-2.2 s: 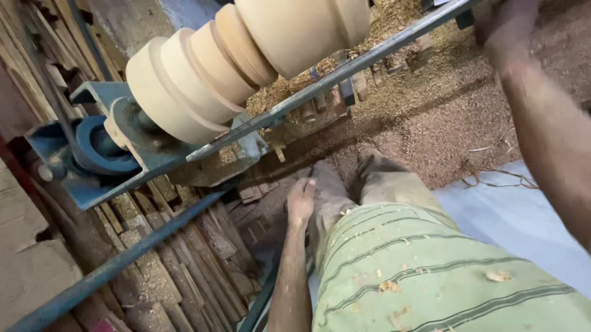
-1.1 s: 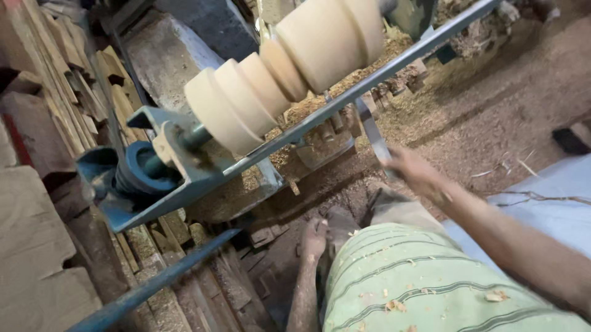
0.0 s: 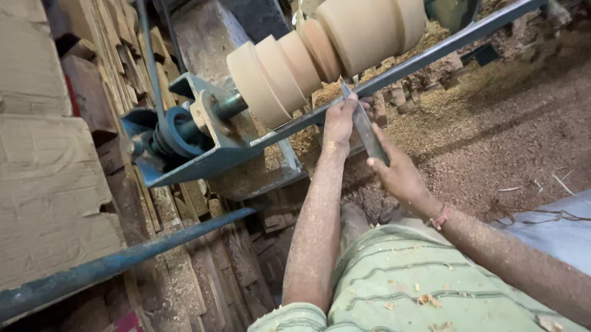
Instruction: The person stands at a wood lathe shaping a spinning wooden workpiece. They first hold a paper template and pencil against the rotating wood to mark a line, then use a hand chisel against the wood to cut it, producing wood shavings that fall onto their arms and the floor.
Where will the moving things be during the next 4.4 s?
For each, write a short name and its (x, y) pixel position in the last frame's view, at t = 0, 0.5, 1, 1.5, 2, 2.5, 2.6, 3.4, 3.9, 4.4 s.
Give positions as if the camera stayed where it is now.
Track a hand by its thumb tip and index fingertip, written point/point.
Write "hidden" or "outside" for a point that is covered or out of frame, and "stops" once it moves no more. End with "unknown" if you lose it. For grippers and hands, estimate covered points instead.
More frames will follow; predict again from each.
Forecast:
flat pointed steel chisel: (366, 131) (381, 123) (372, 131) (386, 128) (378, 136) (381, 135) (384, 135) (398, 71) (401, 83) (401, 83)
left hand: (353, 95)/(366, 103) (359, 91)/(375, 97) (360, 96)/(376, 103) (359, 97)/(377, 104) (362, 99)/(375, 107) (362, 99)/(375, 105) (362, 96)/(374, 102) (312, 244)/(314, 252) (305, 237)/(305, 244) (313, 227)/(313, 232)
right hand: (371, 166)/(378, 126) (391, 152)/(387, 116) (372, 164)/(380, 126) (396, 154)/(390, 116) (382, 168)/(388, 130) (385, 164)/(387, 126) (384, 155)/(385, 114) (396, 76)/(400, 71) (393, 132)/(399, 119) (374, 84)/(368, 83)

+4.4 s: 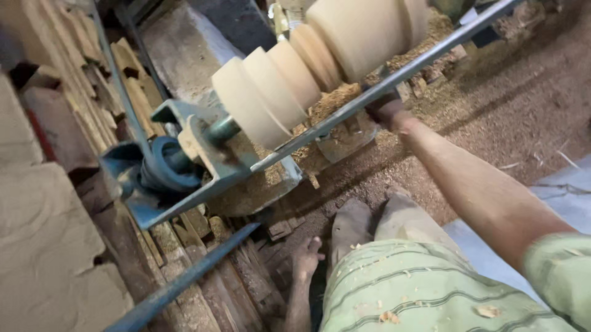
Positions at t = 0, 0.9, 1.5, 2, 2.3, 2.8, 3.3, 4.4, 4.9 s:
wide gouge with blue-collared wooden handle: hidden (389, 143) (404, 133) (410, 135) (386, 162) (365, 163) (354, 160) (412, 136) (429, 117)
left hand: (317, 239)/(318, 242) (366, 106)/(387, 116) (383, 94)/(397, 104) (379, 93)/(395, 100) (370, 116)/(386, 129) (351, 111)/(367, 124) (346, 112)/(358, 118) (378, 91)/(387, 95) (390, 80)/(393, 84)
right hand: (363, 90)/(356, 89) (407, 186)/(404, 145) (427, 176)/(418, 131) (427, 175)/(420, 131) (390, 205)/(392, 160) (362, 204)/(371, 161) (350, 204)/(363, 159) (430, 179)/(417, 126) (457, 160)/(432, 107)

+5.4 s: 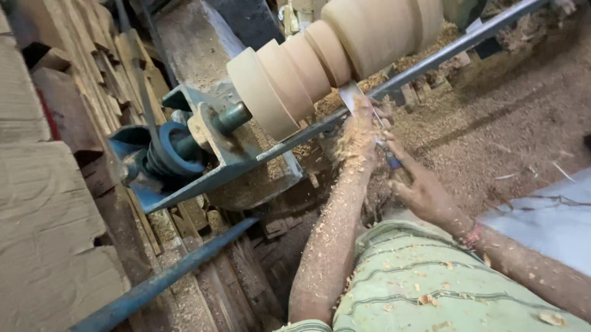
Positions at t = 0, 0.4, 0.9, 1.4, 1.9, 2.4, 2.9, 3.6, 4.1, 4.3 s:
wide gouge with blue-collared wooden handle: (382, 145) (360, 153) (353, 154) (377, 147) (396, 136) (416, 121) (415, 123) (389, 142) (362, 152) (357, 151)
left hand: (362, 104)/(376, 111) (352, 104)/(366, 118) (345, 106)/(358, 120) (358, 98)/(370, 111) (370, 94)/(381, 98) (379, 84)/(392, 91) (381, 86)/(397, 95) (369, 94)/(384, 112) (353, 101)/(366, 112) (351, 100)/(364, 116)
right hand: (390, 187)/(391, 142) (357, 192)/(369, 150) (348, 196)/(359, 154) (379, 188)/(383, 141) (407, 178)/(403, 129) (431, 157)/(421, 113) (433, 160)/(424, 109) (395, 178)/(397, 136) (363, 193)/(374, 152) (351, 190)/(364, 147)

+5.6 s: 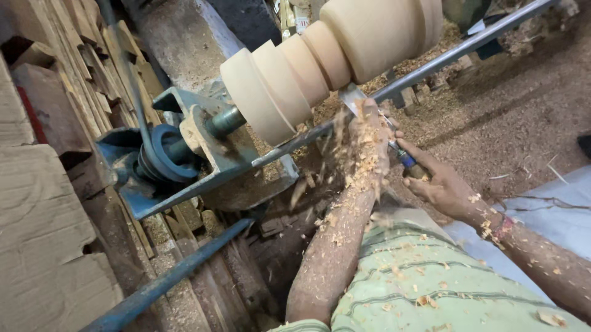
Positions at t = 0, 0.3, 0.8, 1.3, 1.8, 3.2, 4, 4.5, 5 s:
wide gouge with blue-collared wooden handle: (395, 147) (409, 135) (401, 141) (383, 154) (364, 159) (401, 142) (406, 139) (387, 153) (374, 154)
left hand: (370, 100)/(383, 108) (377, 95)/(386, 99) (375, 98)/(380, 99) (364, 105)/(376, 112) (353, 110)/(366, 116) (372, 98)/(388, 107) (376, 93)/(390, 104) (368, 99)/(383, 119) (358, 105)/(371, 109)
right hand: (405, 183)/(401, 139) (426, 172)/(415, 129) (414, 181)/(408, 138) (387, 192)/(393, 151) (361, 199)/(371, 160) (413, 178)/(408, 132) (421, 182)/(414, 143) (392, 189)/(397, 149) (376, 197)/(384, 155)

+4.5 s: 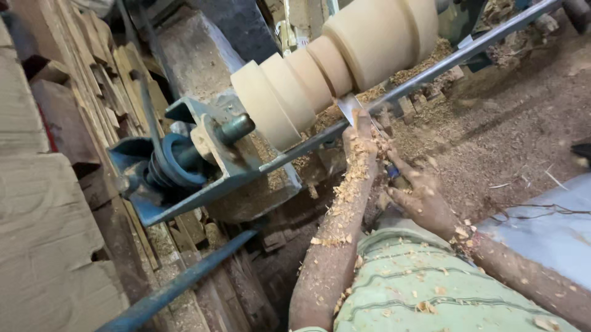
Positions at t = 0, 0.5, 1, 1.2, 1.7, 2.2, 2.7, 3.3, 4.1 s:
wide gouge with blue-collared wooden handle: (383, 157) (371, 159) (384, 154) (388, 151) (405, 140) (406, 138) (392, 149) (372, 157) (389, 149)
left hand: (364, 109)/(379, 126) (355, 114)/(367, 118) (362, 108)/(376, 124) (364, 106)/(380, 119) (375, 101)/(386, 107) (378, 97)/(386, 102) (372, 101)/(387, 112) (359, 109)/(370, 120) (367, 100)/(375, 112)
right hand: (390, 190)/(393, 154) (376, 199)/(381, 159) (391, 191)/(392, 153) (397, 186)/(396, 142) (422, 177)/(412, 139) (425, 176)/(414, 132) (405, 188)/(403, 148) (377, 195)/(383, 158) (397, 188)/(396, 148)

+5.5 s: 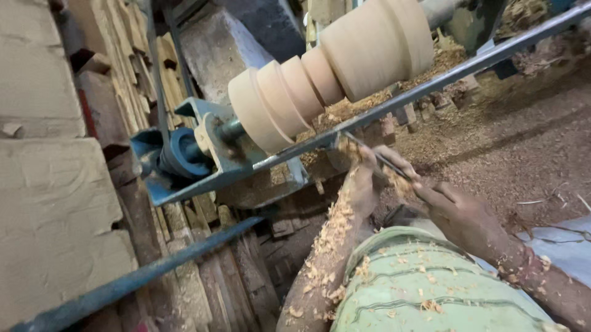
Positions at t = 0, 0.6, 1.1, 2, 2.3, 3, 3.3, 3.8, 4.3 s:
wide gouge with blue-collared wooden handle: (395, 170) (394, 158) (393, 151) (381, 163) (381, 162) (357, 169) (362, 167) (377, 163) (382, 159)
left hand: (364, 153)/(397, 167) (366, 115)/(384, 127) (365, 110)/(380, 120) (359, 119)/(376, 133) (369, 125)/(383, 131) (346, 122)/(358, 135) (352, 121)/(365, 130) (357, 123)/(369, 127) (361, 112)/(374, 124)
right hand: (421, 213)/(410, 182) (402, 194)/(395, 148) (404, 189)/(396, 144) (387, 199)/(389, 160) (383, 200)/(381, 157) (361, 204)/(367, 164) (362, 200)/(366, 161) (378, 199)/(382, 159) (388, 194)/(386, 153)

